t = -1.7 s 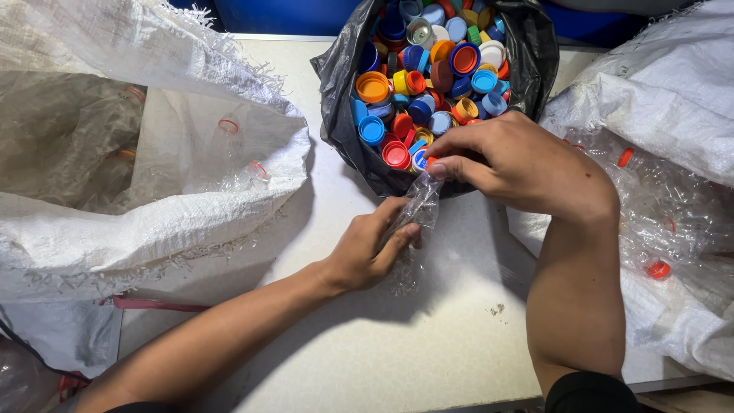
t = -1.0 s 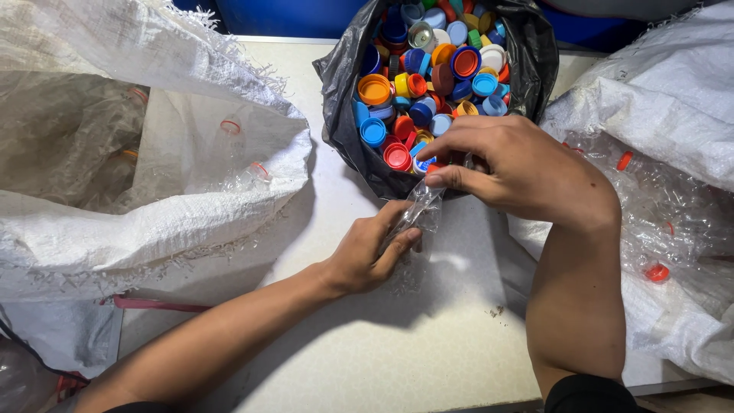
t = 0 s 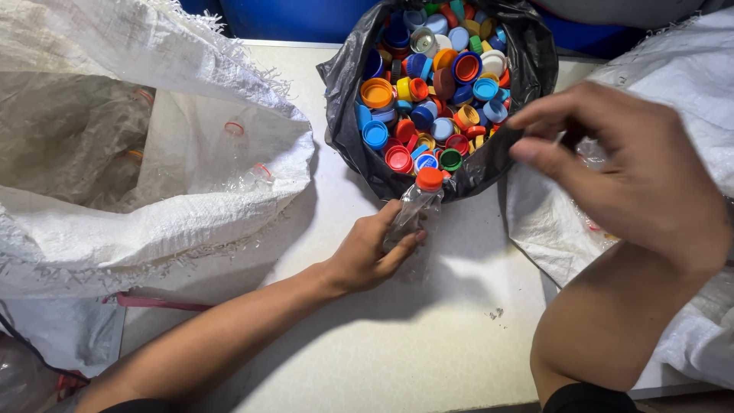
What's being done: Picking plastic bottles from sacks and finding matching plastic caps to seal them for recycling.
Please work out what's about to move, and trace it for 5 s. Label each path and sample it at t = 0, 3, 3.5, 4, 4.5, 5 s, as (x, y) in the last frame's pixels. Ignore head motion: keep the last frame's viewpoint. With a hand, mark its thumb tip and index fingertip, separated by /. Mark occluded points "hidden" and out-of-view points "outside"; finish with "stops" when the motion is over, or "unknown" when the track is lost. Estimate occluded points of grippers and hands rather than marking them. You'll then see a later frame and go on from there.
clear plastic bottle with red neck ring: (243, 184) (243, 184) (243, 184) (243, 184) (256, 178) (450, 234)
left hand: (420, 241)/(418, 222) (446, 256)/(443, 231) (454, 279)/(455, 265) (454, 300)/(451, 284) (441, 319)/(434, 296) (440, 294)/(430, 259)

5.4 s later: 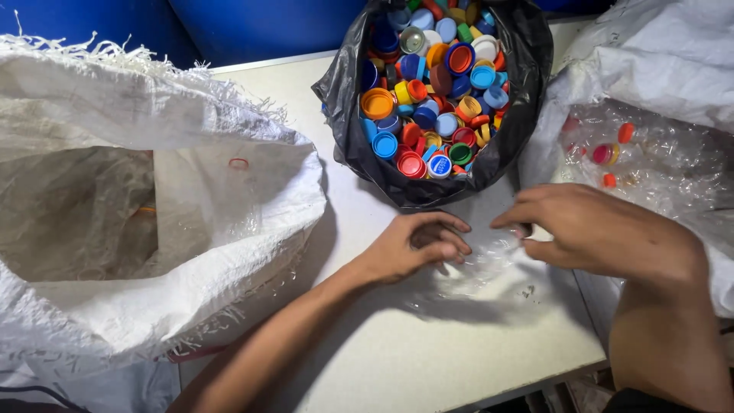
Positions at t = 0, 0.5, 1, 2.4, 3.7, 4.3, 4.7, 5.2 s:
clear plastic bottle with red neck ring: (473, 266) (446, 249) (452, 253) (446, 226) (432, 212) (453, 201) (572, 188) (657, 242)
red bottle cap: hidden hidden hidden (456, 103) (456, 159) (486, 146) (663, 157) (667, 293)
left hand: (454, 246)/(464, 230) (463, 267)/(450, 250) (467, 268)/(454, 248) (464, 243)/(457, 222) (447, 237)/(446, 210) (466, 230)/(441, 180) (487, 232)/(473, 153) (574, 293)/(588, 252)
right hand: (532, 241)/(501, 220) (484, 90)/(477, 78) (464, 88)/(456, 61) (464, 100)/(459, 81) (469, 169)/(439, 145) (460, 141)/(453, 136) (631, 172)/(643, 147) (641, 277)/(660, 245)

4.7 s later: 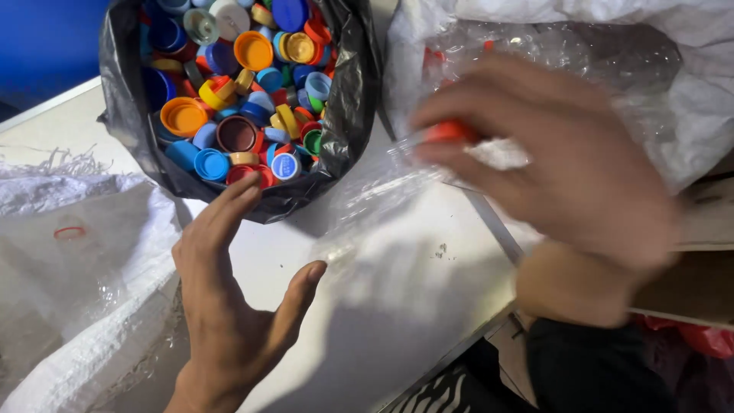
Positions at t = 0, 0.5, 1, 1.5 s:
clear plastic bottle with red neck ring: (373, 195) (534, 172) hidden hidden
red bottle cap: (448, 134) (554, 221) hidden hidden
left hand: (321, 258)/(251, 191) (467, 254)/(468, 209) (461, 198)/(462, 186) (171, 318)/(150, 263)
right hand: (424, 160)/(429, 125) (529, 210)/(536, 174) (520, 120)/(530, 78) (463, 112)/(477, 55)

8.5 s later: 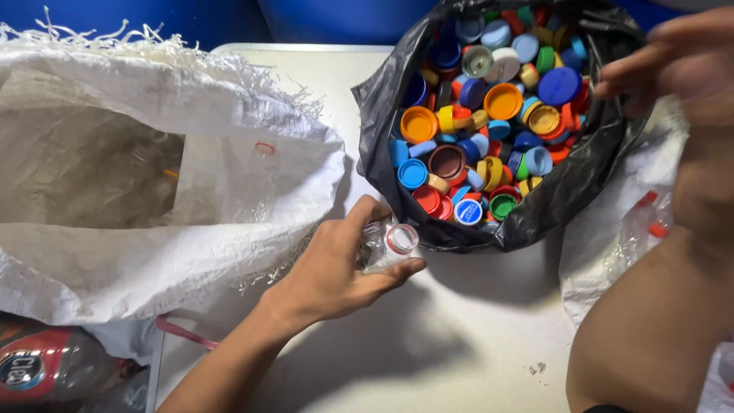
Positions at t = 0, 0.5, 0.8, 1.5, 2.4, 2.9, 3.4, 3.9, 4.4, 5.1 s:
small clear plastic bottle: (384, 247) (358, 226) (359, 222) (360, 212) (360, 209) (363, 209) (365, 215) (373, 259) (372, 311) outside
red bottle cap: hidden hidden hidden hidden (436, 92) (431, 94) (345, 204) (360, 256) (585, 324) outside
left hand: (418, 271)/(388, 226) (384, 239)/(366, 218) (379, 233)/(364, 212) (360, 223)/(362, 205) (360, 221)/(354, 201) (365, 222)/(357, 205) (365, 225)/(363, 194) (384, 288)/(397, 251) (394, 345)/(411, 323) outside/(524, 338)
right hand: (673, 99)/(667, 77) (433, 169)/(429, 137) (486, 130)/(489, 108) (410, 130)/(413, 99) (448, 90)/(447, 80) (444, 101)/(429, 67) (388, 224)/(331, 187) (384, 271)/(372, 241) (379, 346)/(372, 295) outside

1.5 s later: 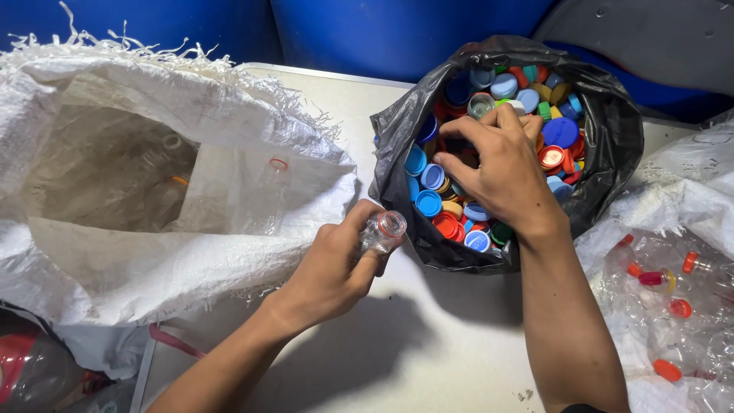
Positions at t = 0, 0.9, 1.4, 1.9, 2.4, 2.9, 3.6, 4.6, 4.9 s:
small clear plastic bottle: (380, 234) (383, 232) (384, 232) (389, 238) (397, 282) (399, 331) outside hidden hidden
red bottle cap: hidden (478, 137) (479, 140) (391, 228) (413, 279) (594, 356) outside hidden hidden
left hand: (388, 245)/(390, 229) (393, 244)/(387, 225) (396, 246)/(387, 229) (398, 249)/(395, 220) (420, 310)/(429, 276) (420, 365)/(433, 346) outside/(536, 366) (576, 351)/(573, 339) (576, 360)/(577, 348)
right hand: (436, 164)/(442, 137) (489, 137)/(491, 129) (489, 148)/(482, 118) (428, 251)/(384, 212) (434, 295)/(429, 267) (424, 365)/(424, 317) outside (657, 259)/(671, 234) (660, 304)/(662, 281)

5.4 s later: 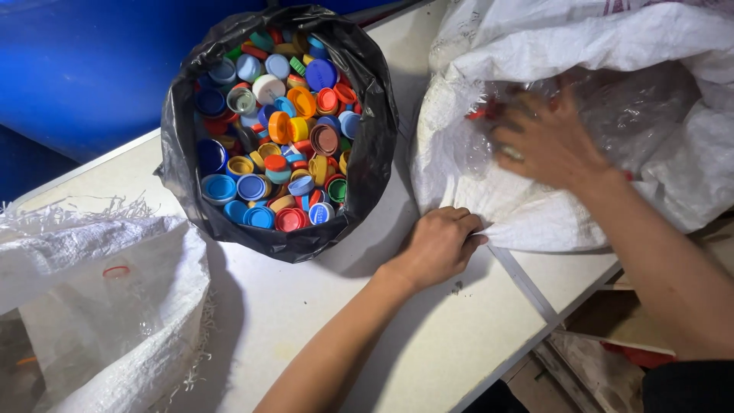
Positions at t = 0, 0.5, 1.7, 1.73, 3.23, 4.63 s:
clear plastic bottle with orange-red ring: (128, 312) (128, 312) (128, 312) (128, 312) (307, 286) (259, 212)
left hand: (482, 239)/(476, 232) (485, 235)/(478, 227) (490, 276)/(488, 235) (481, 281)/(478, 241) (327, 317)/(311, 274) (259, 216)/(240, 211)
right hand: (496, 157)/(501, 135) (464, 174)/(461, 146) unknown

